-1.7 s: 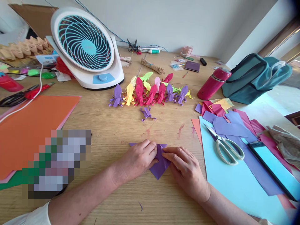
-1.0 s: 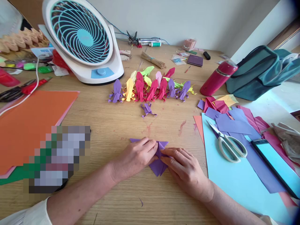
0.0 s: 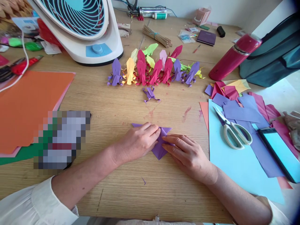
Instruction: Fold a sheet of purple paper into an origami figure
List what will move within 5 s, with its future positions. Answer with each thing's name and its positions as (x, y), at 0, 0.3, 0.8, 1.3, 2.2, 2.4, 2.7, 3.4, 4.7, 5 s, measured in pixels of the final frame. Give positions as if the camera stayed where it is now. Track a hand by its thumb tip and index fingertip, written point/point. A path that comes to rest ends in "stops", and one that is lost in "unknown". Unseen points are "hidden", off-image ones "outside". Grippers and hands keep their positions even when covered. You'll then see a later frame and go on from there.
right hand: (171, 150)/(162, 148) (170, 150)/(163, 150) (170, 151)/(162, 150) (170, 151)/(162, 151) (170, 152)/(163, 150) (170, 152)/(162, 150) (171, 152)/(162, 150) (170, 153)/(162, 151) (170, 154)/(163, 152) (169, 158)/(161, 151)

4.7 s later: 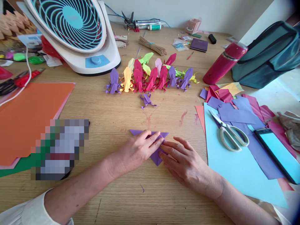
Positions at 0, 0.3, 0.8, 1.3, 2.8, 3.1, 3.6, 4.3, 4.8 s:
left hand: (151, 147)/(162, 138) (152, 148)/(162, 138) (157, 150)/(161, 138) (158, 154)/(161, 137) (158, 151)/(162, 137) (158, 151)/(161, 136) (157, 150)/(162, 138) (160, 154)/(163, 138) (160, 151)/(163, 136)
right hand: (168, 159)/(161, 157) (167, 163)/(159, 156) (167, 163)/(159, 156) (170, 146)/(163, 141) (178, 150)/(165, 147) (181, 152)/(167, 149) (185, 155)/(168, 152) (175, 156)/(161, 149) (170, 156)/(160, 150)

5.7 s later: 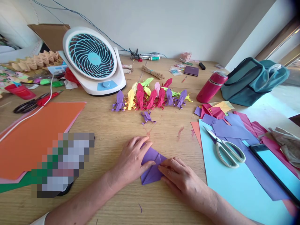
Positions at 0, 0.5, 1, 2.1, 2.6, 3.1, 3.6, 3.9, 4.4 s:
left hand: (154, 160)/(153, 144) (154, 159)/(155, 145) (154, 158)/(153, 147) (159, 156)/(156, 150) (157, 151)/(155, 148) (154, 144)/(151, 144) (156, 153)/(152, 128) (155, 148)/(151, 123) (157, 154)/(159, 151)
right hand: (165, 176)/(158, 173) (161, 172)/(156, 166) (162, 172)/(156, 167) (166, 168)/(160, 163) (166, 166)/(161, 162) stops

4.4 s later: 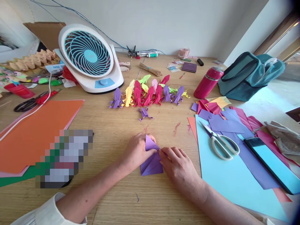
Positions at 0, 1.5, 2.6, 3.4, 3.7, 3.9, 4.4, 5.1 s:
purple origami paper: (151, 158) (150, 166) (151, 165) (157, 167) stops
left hand: (154, 149)/(155, 146) (149, 160)/(155, 156) (146, 166)/(153, 162) (153, 169)/(158, 163) (150, 171)/(158, 165) (148, 172)/(158, 166) (145, 173)/(158, 166) (145, 173)/(160, 166)
right hand: (164, 159)/(159, 155) (160, 162)/(153, 156) (153, 173)/(153, 162) (162, 165)/(159, 166) (163, 164)/(157, 158) (163, 164)/(157, 157) (165, 167)/(158, 161) (169, 188)/(158, 182)

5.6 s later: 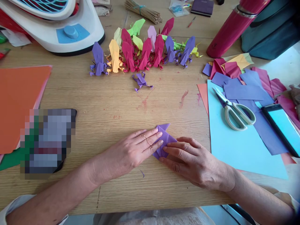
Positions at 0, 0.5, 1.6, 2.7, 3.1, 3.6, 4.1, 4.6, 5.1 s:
left hand: (147, 150)/(165, 143) (148, 151)/(165, 143) (145, 147)/(159, 137) (152, 146)/(159, 138) (155, 149)/(164, 137) (155, 148)/(163, 137) (153, 147)/(163, 138) (157, 149)/(164, 137) (157, 151)/(163, 137)
right hand: (176, 167)/(163, 160) (178, 166)/(167, 160) (176, 167)/(160, 159) (176, 166)/(160, 160) (176, 166)/(160, 160) (171, 157)/(160, 149) (172, 157)/(159, 152) (172, 157)/(161, 152) (170, 159)/(157, 153)

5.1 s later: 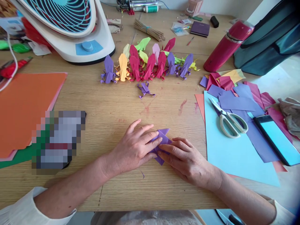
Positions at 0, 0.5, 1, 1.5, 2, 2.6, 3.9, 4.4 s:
left hand: (157, 153)/(163, 141) (155, 153)/(160, 138) (156, 151)/(159, 134) (155, 149)/(159, 136) (151, 145)/(159, 138) (140, 139)/(156, 141) (135, 143)/(153, 144) (136, 150)/(150, 146)

